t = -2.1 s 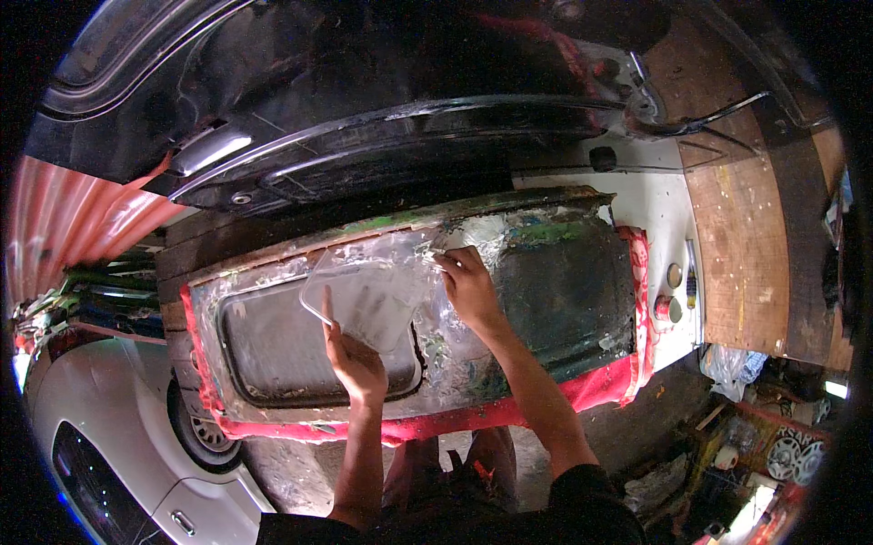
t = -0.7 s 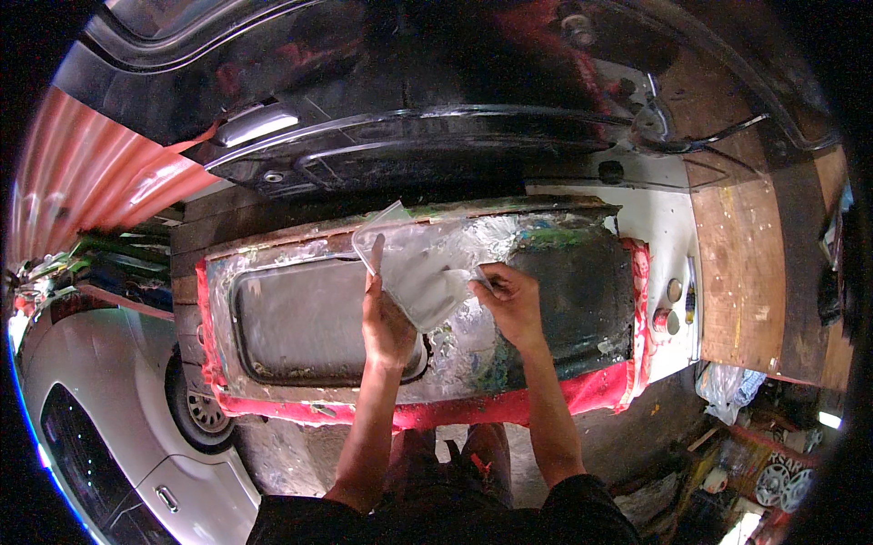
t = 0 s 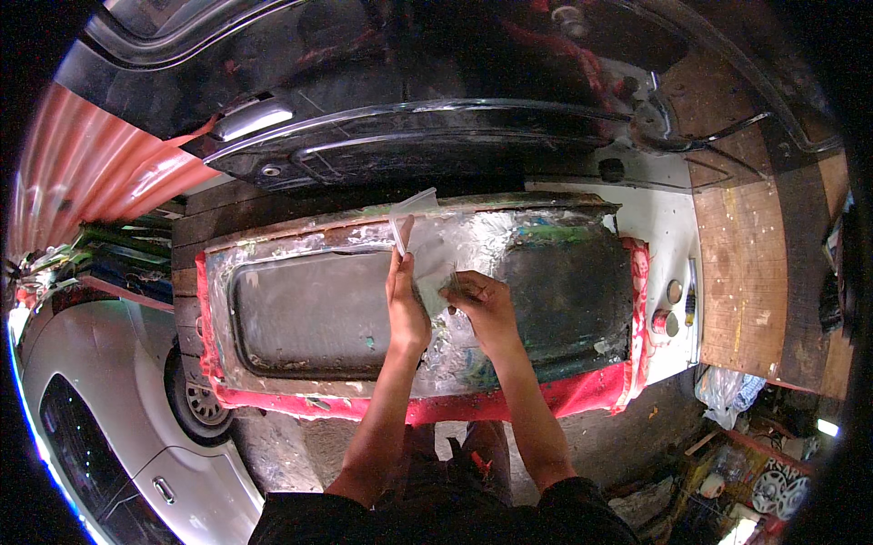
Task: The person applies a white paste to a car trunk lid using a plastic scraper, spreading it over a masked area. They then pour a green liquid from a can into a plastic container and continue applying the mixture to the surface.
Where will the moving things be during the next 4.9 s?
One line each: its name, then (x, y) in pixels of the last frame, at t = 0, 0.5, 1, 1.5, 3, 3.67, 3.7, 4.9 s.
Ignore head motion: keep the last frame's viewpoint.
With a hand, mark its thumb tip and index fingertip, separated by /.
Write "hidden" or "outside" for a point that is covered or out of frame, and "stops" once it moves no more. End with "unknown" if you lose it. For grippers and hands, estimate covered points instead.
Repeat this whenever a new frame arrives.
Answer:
clear plastic mixing tray: (424, 255) (397, 275) (363, 289) (359, 286) (318, 295) (344, 311) (340, 311) (316, 296)
small plastic scraper: (434, 292) (482, 260) (463, 229) (482, 234) (528, 236) (441, 246) (429, 252) (468, 263)
left hand: (405, 255)/(405, 225) (366, 280)/(364, 250) (330, 301)/(327, 268) (326, 300)/(324, 267) (273, 312)/(272, 274) (308, 342)/(301, 306) (303, 342)/(296, 307) (270, 305)/(275, 271)
right hand: (443, 296)/(444, 284) (494, 264)/(493, 258) (473, 250)/(465, 234) (483, 243)/(485, 231) (536, 233)/(543, 234) (449, 254)/(453, 249) (432, 261)/(436, 257) (472, 270)/(475, 267)

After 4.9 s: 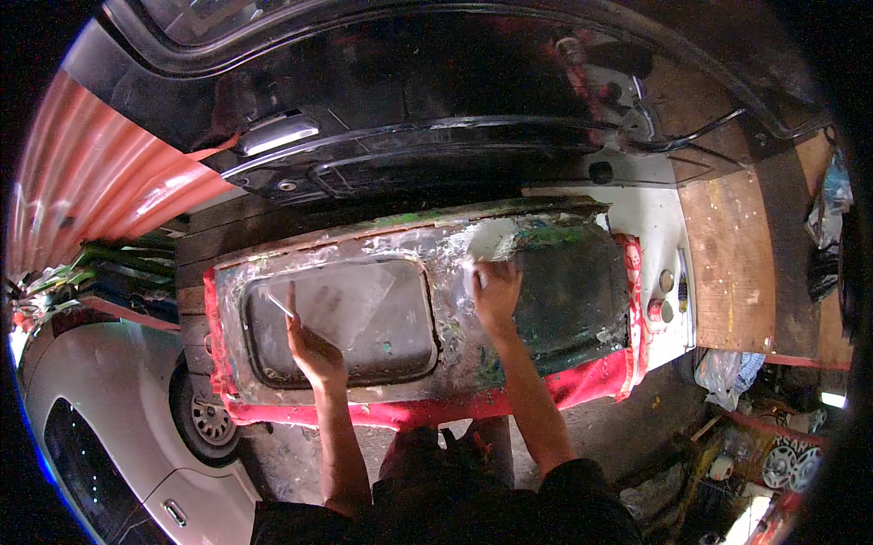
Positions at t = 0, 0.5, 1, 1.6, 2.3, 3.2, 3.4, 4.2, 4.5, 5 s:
clear plastic mixing tray: (336, 305) (341, 314) (378, 341) (401, 364) (402, 368) (400, 369) (405, 369) (410, 325) (390, 309) (326, 323)
small plastic scraper: (473, 267) (510, 273) (473, 277) (483, 282) (488, 316) (489, 233) (465, 299) (563, 218) (539, 219) (391, 262)
left hand: (292, 317)/(293, 284) (302, 326)/(303, 289) (346, 374)/(337, 337) (376, 398)/(360, 366) (380, 403)/(364, 370) (375, 404)/(360, 371) (381, 403)/(365, 369) (383, 355)/(372, 320) (354, 336)/(350, 301) (291, 351)/(290, 317)
right hand: (477, 273)/(480, 270) (510, 276)/(513, 269) (484, 290)/(484, 284) (494, 294)/(493, 290) (498, 314)/(497, 309) (494, 239)/(491, 233) (476, 306)/(470, 297) (564, 222)/(567, 214) (537, 227)/(540, 218) (394, 273)/(393, 264)

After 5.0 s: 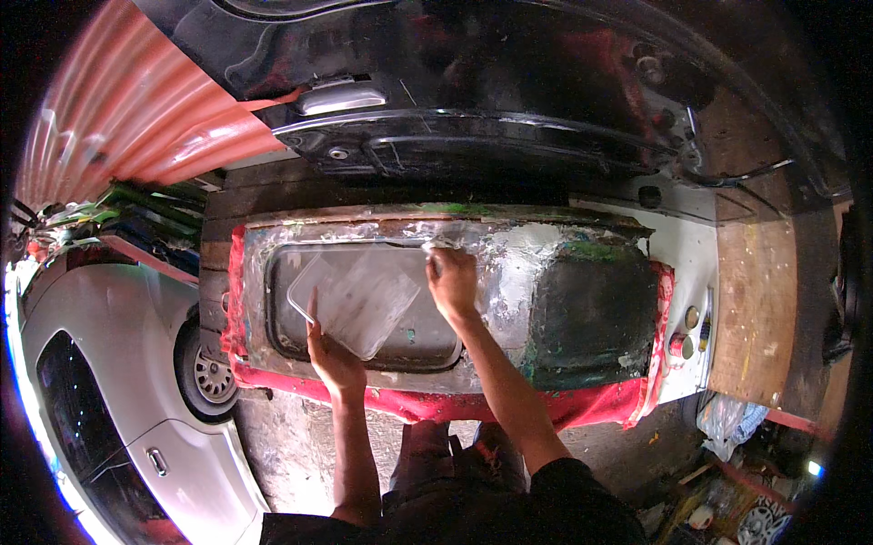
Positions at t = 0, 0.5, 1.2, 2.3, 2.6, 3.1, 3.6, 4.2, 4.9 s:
clear plastic mixing tray: (355, 300) (369, 298) (377, 302) (432, 376) (424, 381) (428, 378) stops
small plastic scraper: (430, 249) (572, 240) (513, 271) (499, 300) (515, 273) (516, 270) (511, 273) (501, 331) (521, 310)
left hand: (314, 322)/(318, 287) (324, 314)/(333, 279) (332, 319)/(339, 284) (404, 409)/(388, 377) (398, 418)/(384, 383) (403, 411)/(390, 377) stops
right hand: (431, 261)/(432, 252) (571, 239)/(576, 234) (510, 269)/(514, 260) (510, 315)/(506, 308) (523, 281)/(520, 275) (522, 280)/(519, 274) (518, 286)/(516, 278) (512, 338)/(509, 334) (522, 303)/(505, 286)

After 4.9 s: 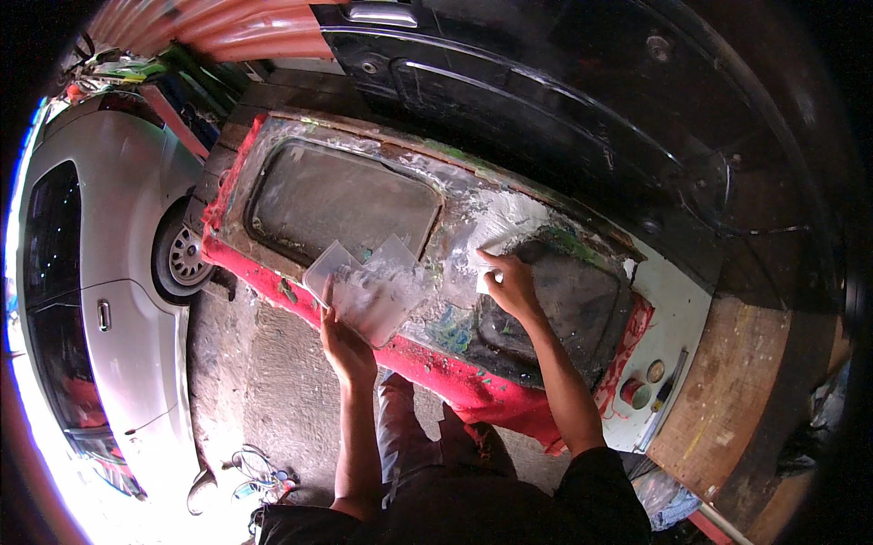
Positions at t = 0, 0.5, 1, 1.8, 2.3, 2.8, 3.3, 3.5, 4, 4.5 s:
small plastic scraper: (486, 281) (479, 287) (473, 303) (472, 326) (477, 341) (474, 263) (498, 225) (447, 286) (468, 248) (525, 226)
right hand: (489, 274)/(479, 251) (479, 279)/(471, 259) (473, 290)/(467, 263) (463, 318)/(454, 308) (479, 348)/(472, 335) (476, 285)/(472, 273) (497, 235)/(500, 227) (451, 303)/(451, 300) (474, 262)/(470, 253) (521, 239)/(524, 228)

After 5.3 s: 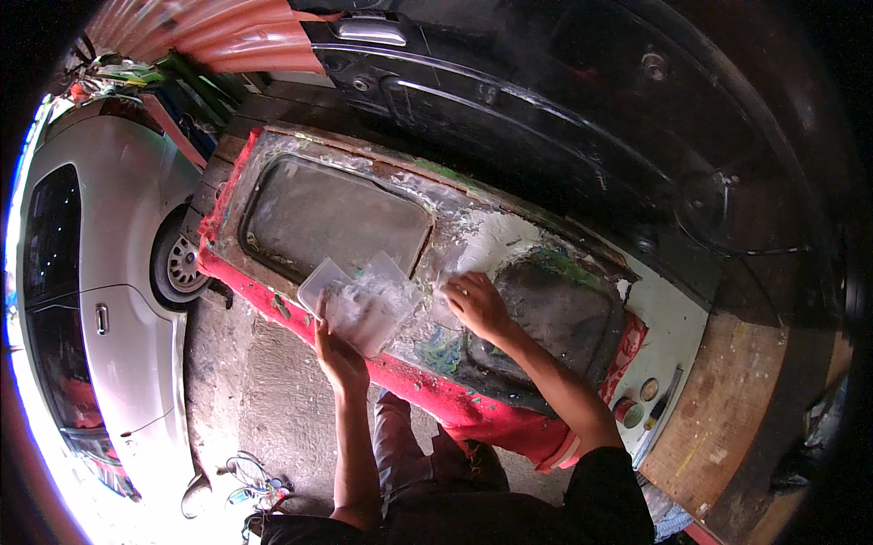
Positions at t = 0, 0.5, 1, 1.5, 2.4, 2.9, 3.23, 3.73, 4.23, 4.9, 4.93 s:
clear plastic mixing tray: (359, 305) (362, 303) (373, 301) (369, 311) (373, 310) (373, 310) (373, 309) (370, 312) (374, 309) (380, 317) (380, 316)
small plastic scraper: (442, 287) (449, 268) (492, 258) (524, 257) (529, 251) (505, 268) (496, 274) (501, 274) (484, 283) (476, 291) (469, 308)
right hand: (451, 298)/(445, 289) (458, 287)/(454, 277) (490, 274)/(491, 264) (522, 259)/(525, 254) (531, 261)/(535, 256) (515, 273)/(517, 267) (505, 281)/(504, 275) (506, 284)/(506, 278) (491, 303)/(490, 294) (481, 310)/(479, 302) (478, 317)/(476, 309)

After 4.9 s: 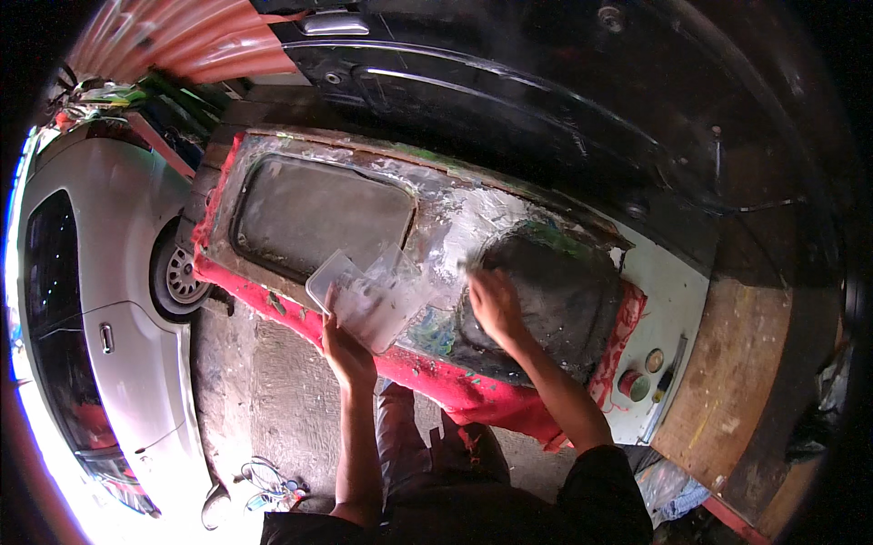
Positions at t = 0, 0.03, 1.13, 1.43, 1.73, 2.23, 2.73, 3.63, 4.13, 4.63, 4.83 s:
clear plastic mixing tray: (370, 300) (370, 300) (362, 297) (364, 296) (364, 296) (367, 300) (377, 328) (523, 431) (609, 425) (638, 415) (657, 415)
small plastic scraper: (465, 267) (460, 284) (488, 265) (455, 302) (459, 288) (453, 295) (494, 327) (529, 438) (619, 447) (674, 429) (676, 407)
left hand: (328, 314)/(333, 284) (328, 316)/(333, 287) (325, 315)/(331, 284) (325, 313)/(331, 282) (325, 316)/(331, 285) (328, 319)/(333, 288) (326, 339)/(339, 300) (475, 449)/(481, 391) (579, 448)/(578, 405) (607, 449)/(601, 393) (627, 457)/(619, 392)
right hand: (472, 286)/(470, 278) (470, 293)/(467, 285) (492, 277)/(488, 267) (468, 308)/(465, 298) (470, 300)/(465, 289) (466, 308)/(463, 298) (498, 339)/(507, 324) (546, 448)/(549, 446) (624, 461)/(626, 454) (673, 437)/(680, 432) (675, 419)/(673, 422)

